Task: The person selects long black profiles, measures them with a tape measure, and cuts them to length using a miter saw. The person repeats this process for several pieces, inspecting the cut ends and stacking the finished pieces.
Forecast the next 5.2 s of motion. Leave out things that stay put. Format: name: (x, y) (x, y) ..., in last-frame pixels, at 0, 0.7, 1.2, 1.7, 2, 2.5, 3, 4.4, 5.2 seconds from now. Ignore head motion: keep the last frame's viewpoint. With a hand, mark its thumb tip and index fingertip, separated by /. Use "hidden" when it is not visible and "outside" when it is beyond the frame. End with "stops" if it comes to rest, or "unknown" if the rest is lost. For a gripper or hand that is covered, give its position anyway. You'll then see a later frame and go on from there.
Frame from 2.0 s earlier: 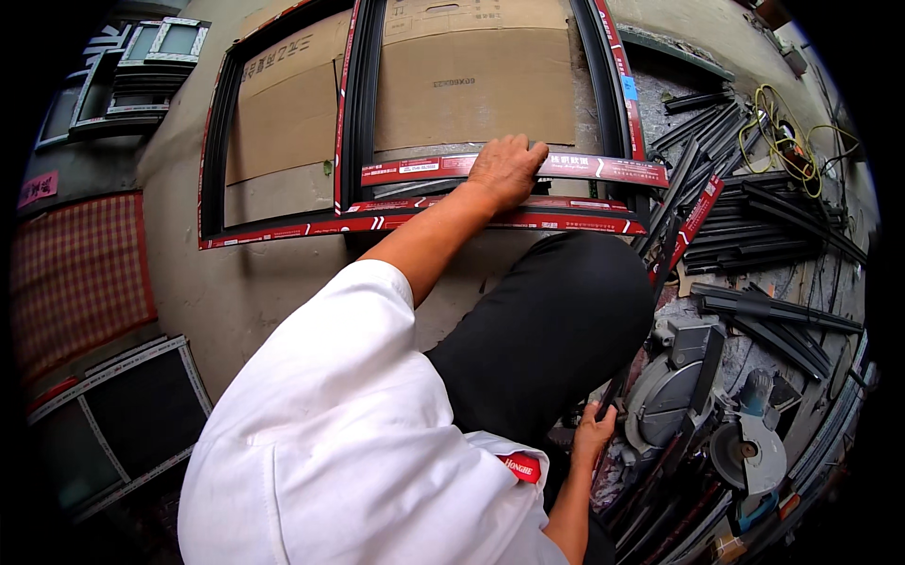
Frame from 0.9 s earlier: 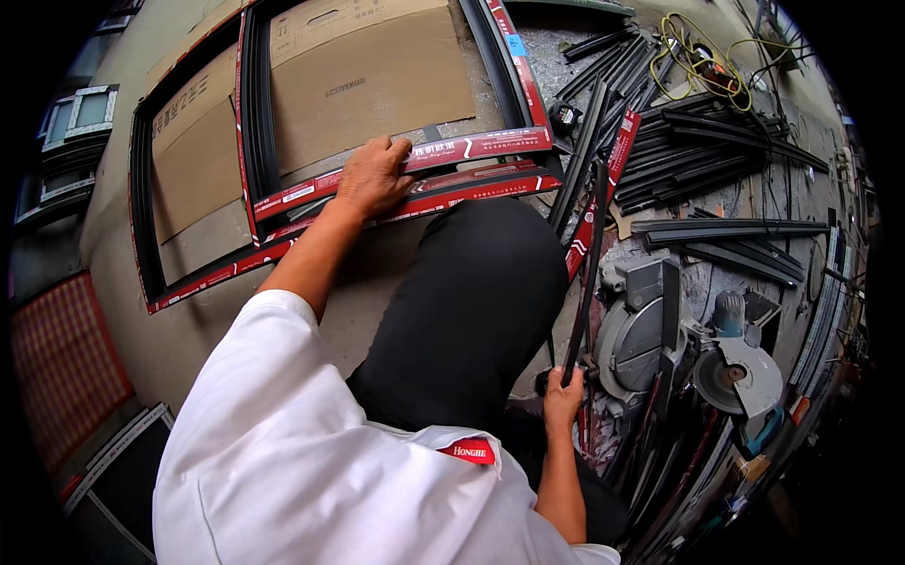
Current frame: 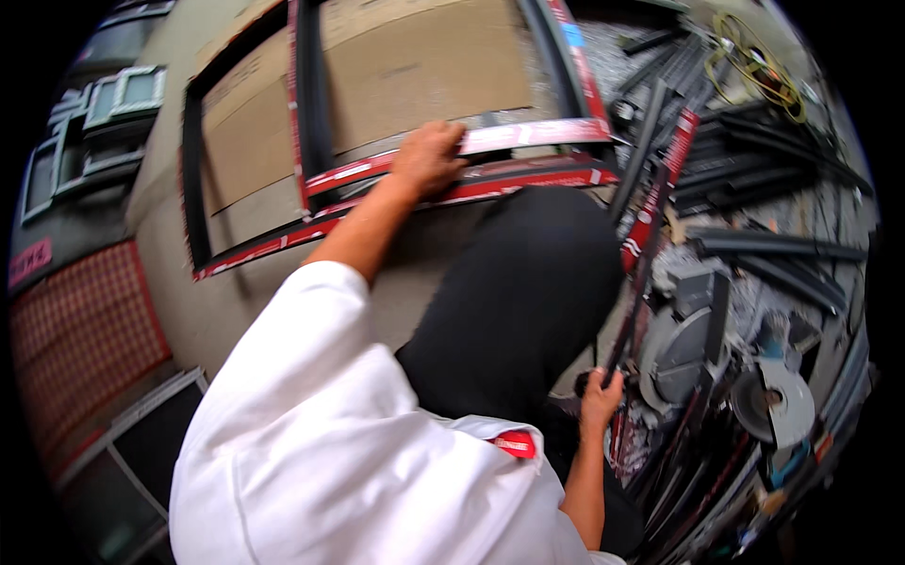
black profile with wide red film: (452, 144) (451, 147) (457, 146) (461, 158) (463, 165) (463, 171) (457, 160) (447, 152) (452, 146)
left hand: (461, 160)/(456, 141) (455, 163)/(450, 136) (471, 160)/(446, 135) (468, 165)/(466, 143) (463, 175)/(471, 153) (475, 182)/(482, 155) (479, 160)/(482, 136) (487, 143)/(474, 131) (483, 142)/(469, 137)

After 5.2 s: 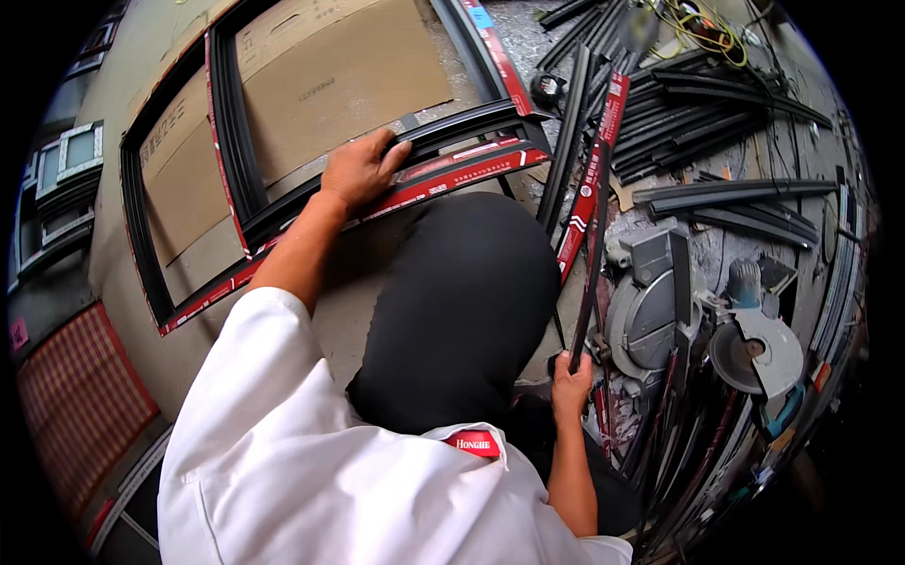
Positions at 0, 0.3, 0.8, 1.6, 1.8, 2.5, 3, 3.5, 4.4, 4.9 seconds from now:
black profile with wide red film: (379, 155) (429, 148) (490, 151) stops
slim black profile with red film: (595, 254) (582, 253) (603, 304) (663, 545) (631, 535) (605, 435) stops
left hand: (408, 147)/(395, 143) (409, 143)/(395, 139) (416, 70)/(417, 69) (597, 252)/(589, 234) (628, 234)/(611, 218) (610, 254)/(592, 239) (601, 247)/(584, 232) (598, 253)/(583, 231) (547, 272)/(536, 256) (522, 282)/(518, 266)
right hand: (566, 353)/(569, 359) (565, 360)/(575, 358) (592, 402)/(604, 398) (677, 548)/(679, 538) (636, 516)/(635, 511) (568, 390)/(552, 389) (583, 373)/(571, 373) (581, 375)/(570, 363) (589, 401)/(586, 396) (578, 415)/(576, 412)

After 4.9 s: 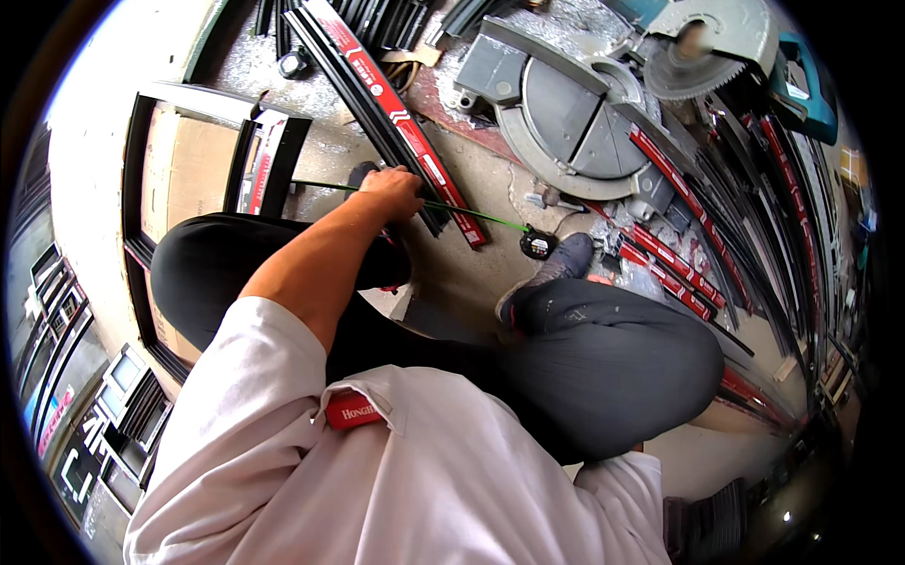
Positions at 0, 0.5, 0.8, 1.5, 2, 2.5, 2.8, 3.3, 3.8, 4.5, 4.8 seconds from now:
short grooved black profile with red film: (396, 116) (396, 116) (396, 114) (380, 88) (338, 62) (352, 83) (369, 86) (380, 72) (372, 56) (397, 52) (451, 106)
long black profile with red film: (693, 201) (693, 201) (693, 201) (693, 201) (693, 201) (685, 208) (680, 217) (685, 209) (641, 144) (500, 137) (533, 155)
left hand: (420, 203)/(412, 193) (436, 177)/(417, 190) (439, 150)/(421, 163) (420, 124)/(413, 131) (370, 55)/(375, 58) (370, 85)/(379, 61) (386, 97)/(400, 65) (387, 75)/(417, 52) (440, 71)/(436, 80) (503, 146)/(494, 81) (591, 174)/(620, 130)
right hand: (628, 277)/(626, 275) (619, 286)/(617, 284) (615, 289)/(614, 287) (608, 294)/(607, 292) (621, 251)/(622, 247) (672, 208)/(692, 191) (666, 208)/(679, 197) (674, 210)/(685, 198) (625, 171)/(645, 101) (365, 155)/(474, 64) (360, 197)/(474, 101)

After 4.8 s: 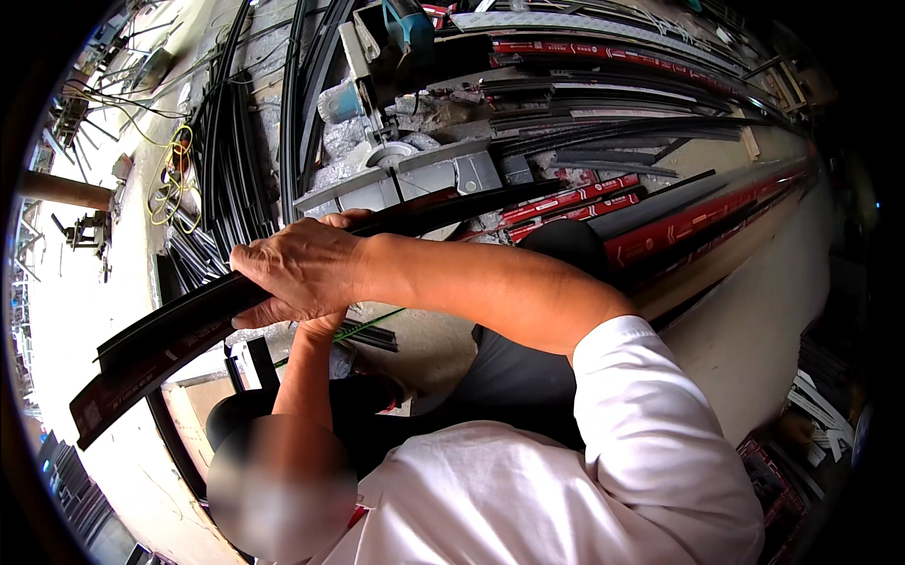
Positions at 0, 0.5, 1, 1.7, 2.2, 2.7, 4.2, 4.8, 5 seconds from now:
short grooved black profile with red film: (276, 275) (226, 253) (205, 289) (201, 306) (202, 303) (205, 301) (221, 261) (208, 253) (206, 255)
long black profile with red film: (318, 261) (303, 228) (278, 261) (251, 263) (252, 257) (255, 254) (280, 206) (278, 195) (276, 194)
left hand: (341, 241)/(349, 203) (298, 268)/(297, 239) (101, 381)/(91, 307) (129, 341)/(139, 307) (138, 333)/(143, 297) (141, 332)/(146, 296) (139, 298)/(137, 266) (161, 294)/(111, 275) (161, 296)/(108, 274)
right hand: (245, 332)/(264, 269) (278, 267)/(254, 218) (285, 291)/(267, 234) (277, 292)/(261, 236) (276, 291)/(262, 234) (277, 290)/(264, 233) (315, 247)/(288, 216) (306, 246)/(294, 216) (303, 248)/(292, 218)

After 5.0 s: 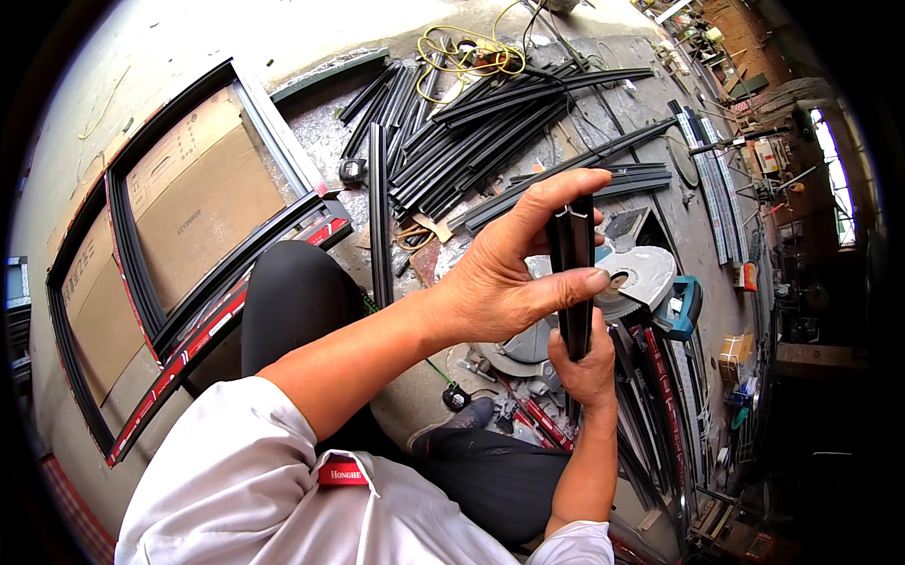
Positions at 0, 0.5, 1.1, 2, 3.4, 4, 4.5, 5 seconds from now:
short grooved black profile with red film: (566, 268) (564, 268) (562, 271) (556, 265) (532, 305) (522, 328) (528, 336) (528, 325)
long black profile with red film: (581, 290) (580, 289) (577, 292) (571, 287) (590, 356) (579, 381) (578, 384) (571, 367)
left hand: (600, 296)/(600, 175) (599, 291)/(597, 176) (597, 295)/(597, 176) (589, 290)/(585, 164) (411, 221)/(412, 205) (425, 281)/(422, 251) (482, 301)/(452, 281) (478, 284)/(448, 267)
right hand: (550, 334)/(567, 312) (548, 333)/(565, 310) (547, 332)/(565, 310) (544, 329)/(563, 305) (577, 349)/(577, 342) (531, 369)/(534, 358) (513, 358)/(519, 358) (504, 341)/(513, 331)

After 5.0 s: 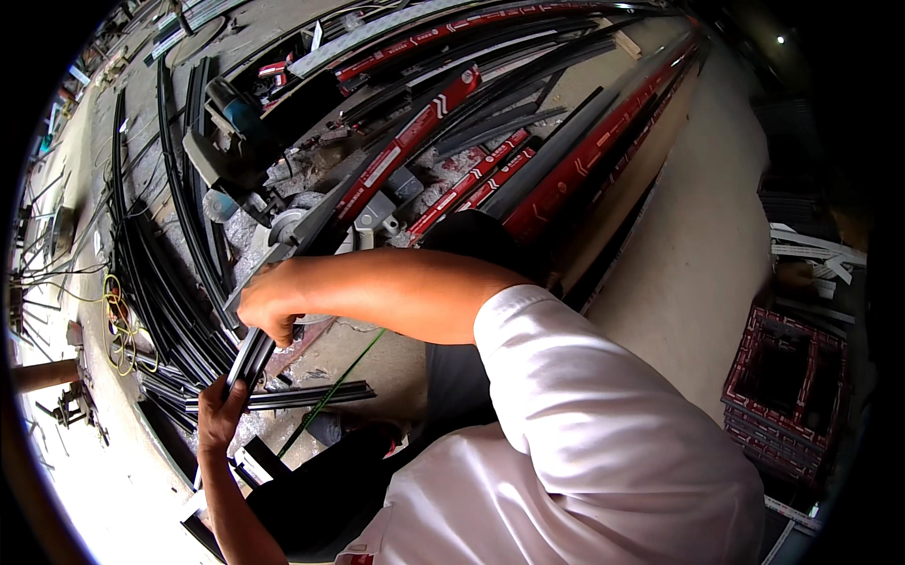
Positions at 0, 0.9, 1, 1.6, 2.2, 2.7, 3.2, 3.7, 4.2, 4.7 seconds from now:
short grooved black profile with red film: (279, 304) (270, 305) (270, 306) (268, 309) (274, 305) (267, 323) (270, 333) (275, 314) (270, 317) (266, 306)
long black profile with red film: (332, 226) (323, 229) (324, 230) (321, 235) (329, 232) (327, 233) (333, 234) (360, 232) (371, 221) (363, 227)
left hand: (241, 380)/(240, 399) (242, 380)/(241, 399) (241, 380)/(239, 400) (252, 396)/(234, 390) (246, 394)/(229, 379) (238, 396)/(223, 365) (232, 412)/(221, 382) (235, 406)/(227, 373) (240, 409)/(229, 379) (242, 404)/(233, 384)
right hand: (289, 342)/(283, 325) (281, 348)/(267, 326) (283, 348)/(269, 328) (282, 352)/(261, 326) (284, 348)/(272, 324) (245, 328)/(288, 296) (308, 241)/(355, 209) (366, 232)/(377, 212) (395, 231)/(387, 209) (387, 236)/(365, 212)

